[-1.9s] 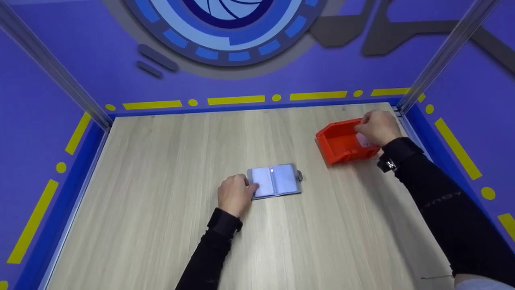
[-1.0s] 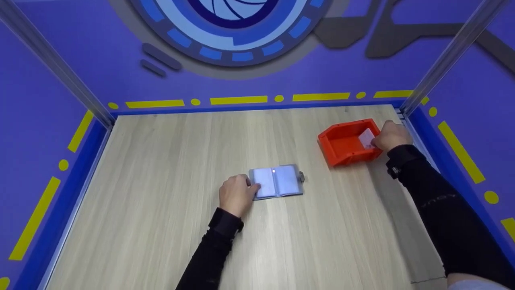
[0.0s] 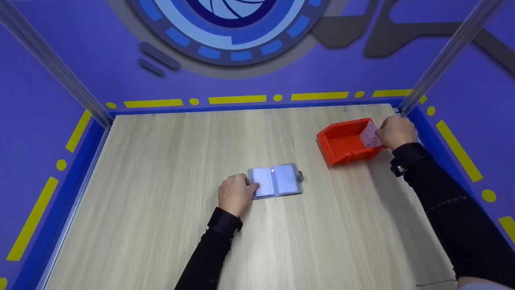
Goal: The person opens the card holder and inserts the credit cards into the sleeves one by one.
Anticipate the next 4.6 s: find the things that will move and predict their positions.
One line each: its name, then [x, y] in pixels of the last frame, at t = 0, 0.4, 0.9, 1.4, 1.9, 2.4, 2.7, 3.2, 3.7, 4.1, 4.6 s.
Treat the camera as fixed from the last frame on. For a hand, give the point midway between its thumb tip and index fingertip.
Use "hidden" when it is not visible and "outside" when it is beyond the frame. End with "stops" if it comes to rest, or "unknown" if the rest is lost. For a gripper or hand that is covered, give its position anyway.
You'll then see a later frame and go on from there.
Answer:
pale pink credit card: [370, 135] [369, 125] [334, 131] [300, 152] [283, 172] [282, 173] [281, 174] [280, 174] [276, 176] [274, 178] [268, 178]
right hand: [382, 136] [376, 130] [345, 133] [311, 155] [294, 173] [294, 175] [294, 175] [293, 176] [289, 177] [287, 179] [285, 181]

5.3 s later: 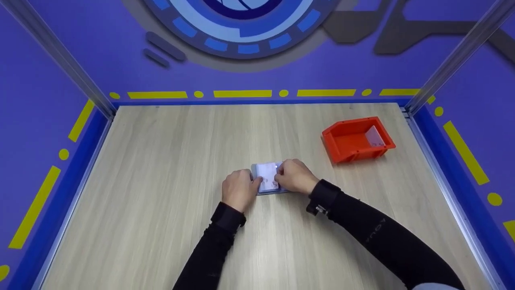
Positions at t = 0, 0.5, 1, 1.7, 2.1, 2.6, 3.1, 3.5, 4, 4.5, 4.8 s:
right hand: [282, 182] [279, 183] [287, 170] [297, 171] [297, 172] [294, 170] [296, 171] [293, 167] [286, 165] [274, 168] [270, 172]

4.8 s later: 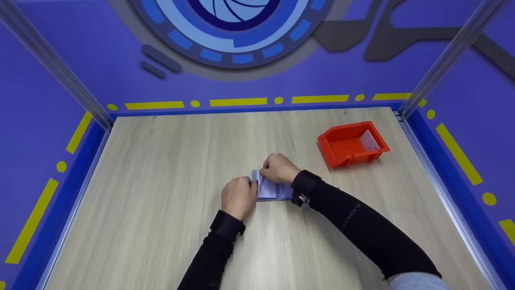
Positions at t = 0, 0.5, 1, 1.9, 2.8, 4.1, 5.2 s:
pale pink credit card: [369, 141] [369, 141] [369, 141] hidden [369, 140] [371, 137] [344, 129]
right hand: [267, 178] [265, 179] [267, 182] [342, 135] [378, 144] [379, 142] [353, 130]

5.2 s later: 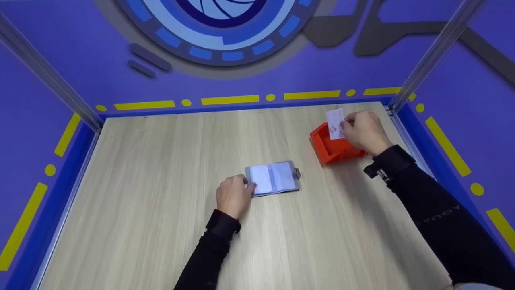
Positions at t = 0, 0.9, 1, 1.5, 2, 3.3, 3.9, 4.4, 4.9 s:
pale pink credit card: [336, 124] [285, 159] [283, 164] [279, 175] [278, 176] [266, 176] [263, 177] stops
right hand: [344, 125] [293, 161] [291, 165] [288, 175] [287, 176] [281, 176] [278, 180] stops

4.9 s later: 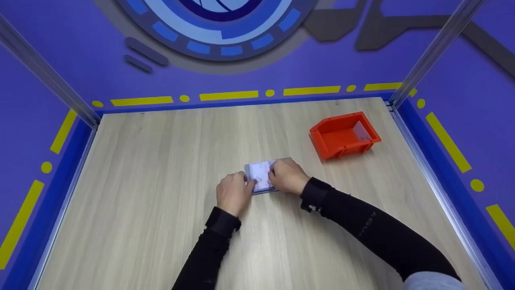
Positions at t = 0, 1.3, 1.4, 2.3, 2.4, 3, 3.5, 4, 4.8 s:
right hand: [275, 179] [282, 166] [284, 161] [288, 159] [288, 162] [290, 167] [287, 165] [288, 166] [283, 162]

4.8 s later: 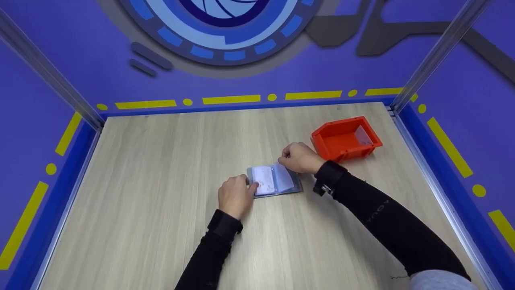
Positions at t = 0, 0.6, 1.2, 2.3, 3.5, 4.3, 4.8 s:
right hand: [284, 166] [272, 167] [264, 173] [275, 169] [374, 140] [376, 140] [371, 131]

